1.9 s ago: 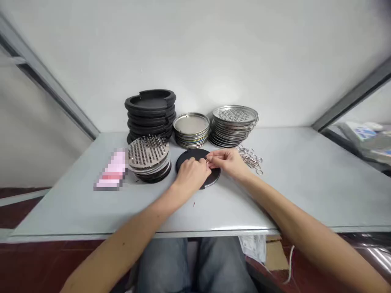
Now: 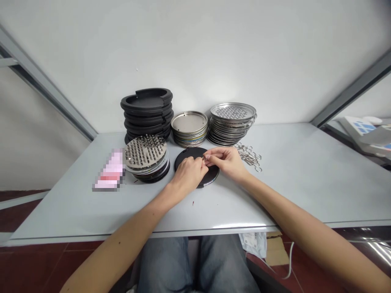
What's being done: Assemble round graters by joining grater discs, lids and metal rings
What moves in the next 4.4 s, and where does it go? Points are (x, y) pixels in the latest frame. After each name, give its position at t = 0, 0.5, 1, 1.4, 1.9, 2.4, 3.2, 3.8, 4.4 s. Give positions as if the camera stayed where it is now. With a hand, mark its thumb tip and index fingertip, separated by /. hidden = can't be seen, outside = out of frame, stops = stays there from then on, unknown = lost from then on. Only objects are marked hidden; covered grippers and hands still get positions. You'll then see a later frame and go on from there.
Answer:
left hand: (201, 163)/(200, 167) (204, 161)/(204, 171) (207, 161)/(206, 172) (205, 160)/(205, 171) (205, 159)/(201, 171) (208, 161)/(203, 173) (205, 164)/(203, 166) stops
right hand: (205, 157)/(204, 156) (207, 155)/(206, 156) (210, 154)/(208, 154) (211, 161)/(206, 160) (216, 165)/(209, 165) (217, 158)/(212, 156) (209, 158)/(208, 156) stops

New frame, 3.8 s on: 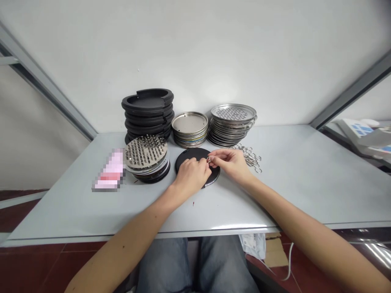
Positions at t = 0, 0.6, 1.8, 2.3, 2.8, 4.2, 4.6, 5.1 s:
left hand: (206, 165)/(203, 168) (205, 166)/(203, 169) (206, 168)/(203, 168) (206, 167)/(203, 168) (209, 156)/(213, 169) (212, 155)/(210, 166) (215, 157)/(210, 169) (214, 162)/(213, 170)

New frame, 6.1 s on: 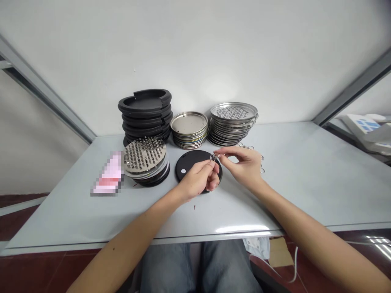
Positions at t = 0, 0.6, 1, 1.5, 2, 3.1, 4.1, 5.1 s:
left hand: (215, 161)/(216, 171) (211, 160)/(216, 168) (208, 164)/(206, 171) (211, 167)/(208, 171) (211, 165)/(210, 169) (210, 163)/(205, 168) (210, 165)/(211, 174) (210, 164)/(208, 174)
right hand: (219, 155)/(216, 154) (221, 157)/(215, 154) (213, 159)/(212, 156) (214, 160)/(211, 160) (212, 159)/(211, 158) (213, 158)/(212, 157) (214, 159)/(208, 157) (216, 161)/(210, 161)

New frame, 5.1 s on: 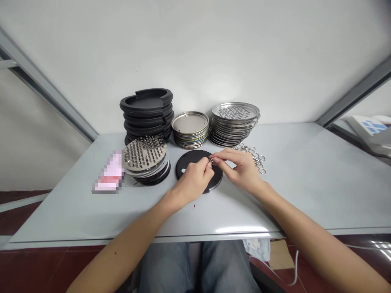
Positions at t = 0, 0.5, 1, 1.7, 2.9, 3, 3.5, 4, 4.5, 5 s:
right hand: (217, 161)/(210, 161) (215, 160)/(209, 160) (214, 162)/(208, 161) (215, 161)/(209, 161) (216, 163)/(208, 158) (218, 163)/(209, 157) (218, 163)/(211, 156) (217, 162)/(209, 156) (222, 149)/(216, 147) (211, 155)/(206, 153)

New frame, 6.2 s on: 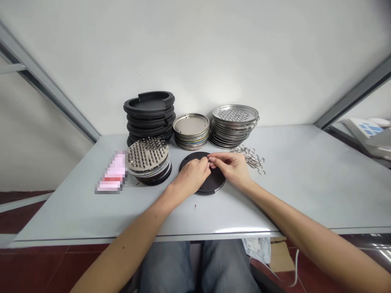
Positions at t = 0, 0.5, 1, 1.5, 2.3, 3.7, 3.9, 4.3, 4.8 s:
small metal ring with hook: (209, 160) (208, 161) (209, 161) (208, 164) (211, 158) (211, 167) stops
left hand: (206, 166)/(207, 167) (206, 166)/(207, 172) (207, 159)/(207, 168) (206, 156)/(202, 170) (213, 164)/(210, 159) (209, 171)/(204, 172) (209, 172)/(202, 172) (208, 174)/(204, 177) (209, 174)/(206, 177)
right hand: (211, 158)/(207, 158) (211, 161)/(207, 160) (213, 161)/(208, 156) (213, 164)/(208, 165) (213, 161)/(209, 159) (210, 164)/(208, 163) (211, 164)/(209, 164) (213, 170)/(209, 169) (212, 168)/(207, 170)

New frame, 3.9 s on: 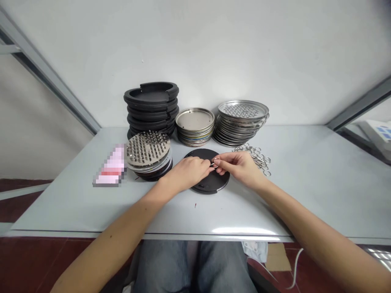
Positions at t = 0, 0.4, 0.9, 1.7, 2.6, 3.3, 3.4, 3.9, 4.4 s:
small metal ring with hook: (213, 164) (214, 168) (214, 167) (212, 167) (211, 159) (212, 153) (211, 152) (225, 145) (210, 158)
left hand: (212, 170)/(204, 170) (210, 172)/(205, 175) (211, 172)/(208, 175) (209, 162)/(205, 171) (206, 160)/(208, 162) (205, 157)/(209, 153) (204, 157)/(209, 151) (215, 164)/(218, 152) (211, 157)/(212, 163)
right hand: (214, 162)/(212, 162) (216, 168)/(211, 167) (215, 166)/(209, 168) (216, 168)/(212, 167) (222, 158)/(215, 156) (218, 152)/(212, 152) (215, 155)/(207, 154) (225, 143)/(218, 141) (219, 163)/(204, 152)

